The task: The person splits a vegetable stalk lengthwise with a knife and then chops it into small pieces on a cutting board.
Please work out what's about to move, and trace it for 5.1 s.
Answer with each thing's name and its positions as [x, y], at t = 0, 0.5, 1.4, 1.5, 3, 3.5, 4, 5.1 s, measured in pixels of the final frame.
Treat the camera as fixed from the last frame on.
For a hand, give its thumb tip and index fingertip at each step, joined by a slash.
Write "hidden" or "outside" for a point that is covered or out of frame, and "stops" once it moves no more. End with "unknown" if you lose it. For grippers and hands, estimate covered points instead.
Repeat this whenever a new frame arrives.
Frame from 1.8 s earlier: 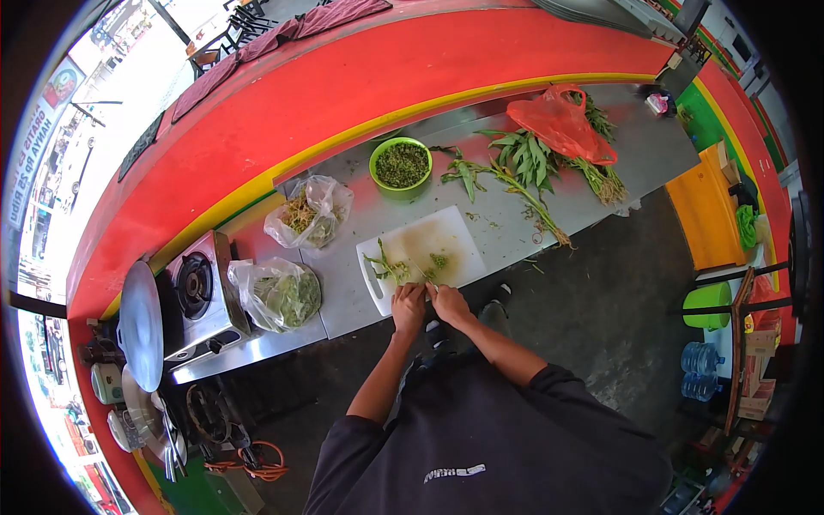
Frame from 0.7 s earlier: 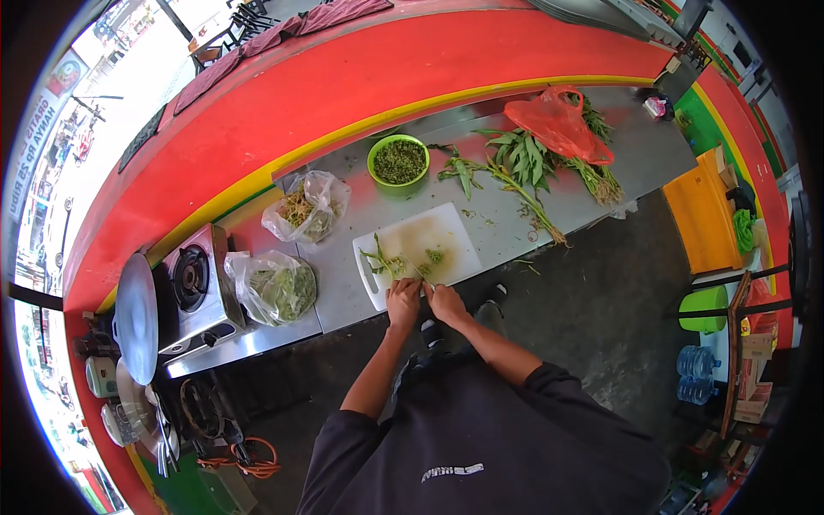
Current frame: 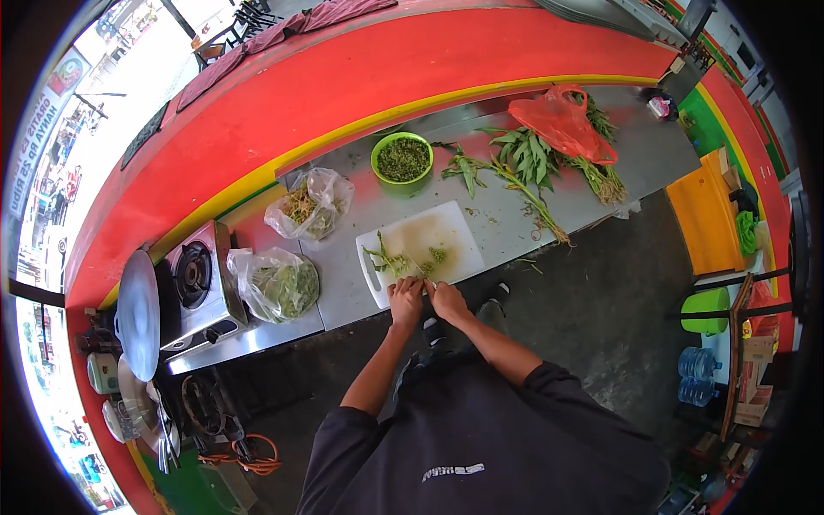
kitchen knife: [421, 272] [422, 270] [438, 263] stops
right hand: [426, 282]/[438, 295] [427, 280]/[439, 295] [444, 281]/[453, 298] [443, 281]/[453, 296] [441, 275]/[450, 291] stops

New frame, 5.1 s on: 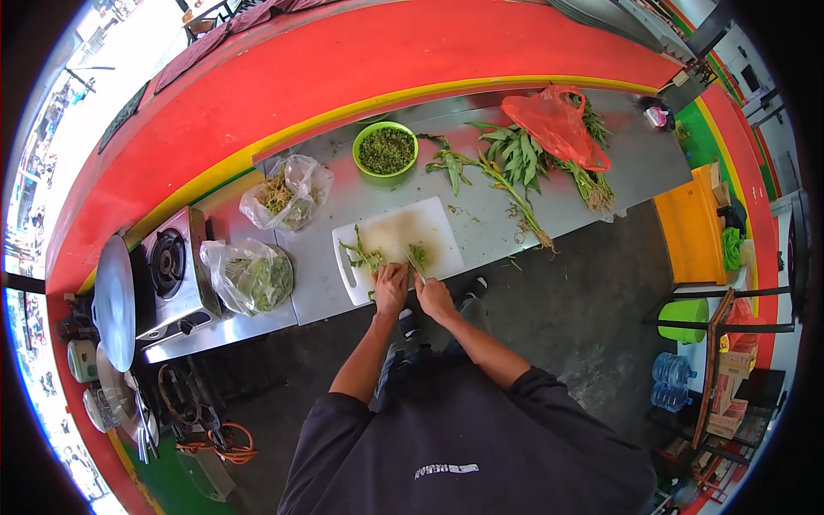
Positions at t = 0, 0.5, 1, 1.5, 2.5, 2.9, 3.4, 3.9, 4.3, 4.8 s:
kitchen knife: [415, 267] [408, 254] [419, 264] [425, 279] [414, 280] [392, 276] [400, 276] [418, 273] [421, 274] [393, 278]
green vegetable stalk: [389, 279] [386, 280] [366, 295] hidden hidden hidden hidden hidden hidden hidden
left hand: [406, 274]/[406, 265] [400, 276]/[398, 263] [376, 293]/[367, 283] [376, 294]/[375, 294] [358, 270]/[364, 267] [361, 273]/[369, 270] [372, 273]/[376, 270] stops
right hand: [415, 275]/[425, 290] [417, 269]/[429, 287] [430, 287]/[440, 312] [437, 303]/[446, 321] [425, 302]/[436, 323] [407, 295]/[418, 310] [413, 297]/[421, 312] [429, 300]/[437, 318] [434, 300]/[443, 319] [404, 298]/[411, 313]

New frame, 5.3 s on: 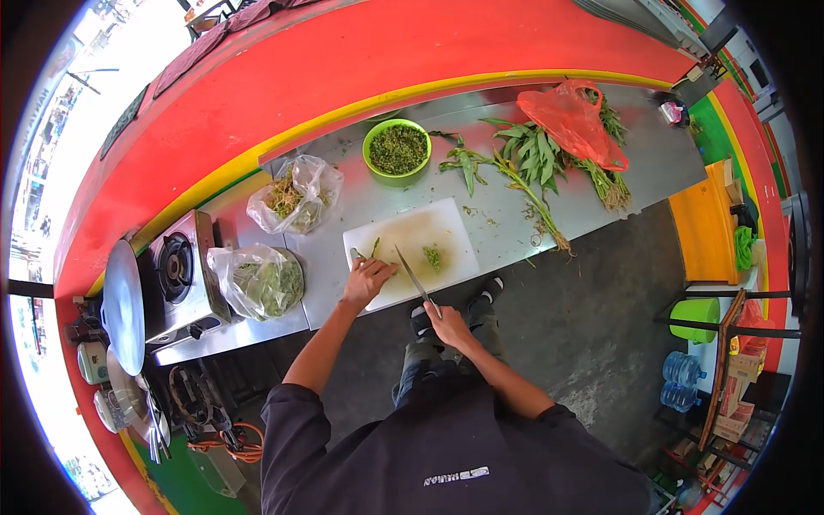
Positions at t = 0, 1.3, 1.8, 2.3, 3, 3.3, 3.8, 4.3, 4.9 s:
kitchen knife: [413, 278] [435, 263] [425, 278] [423, 278] [414, 267] stops
bunch of short leafy stems: [373, 261] [389, 266] stops
left hand: [390, 277]/[395, 270] [409, 273]/[407, 271] [407, 277]/[411, 269] [408, 276]/[411, 270] [405, 273]/[407, 270] stops
right hand: [426, 302]/[431, 320] [444, 286]/[452, 303] [431, 294]/[441, 312] [426, 294]/[438, 311] [422, 286]/[434, 303] [420, 285]/[431, 301] stops

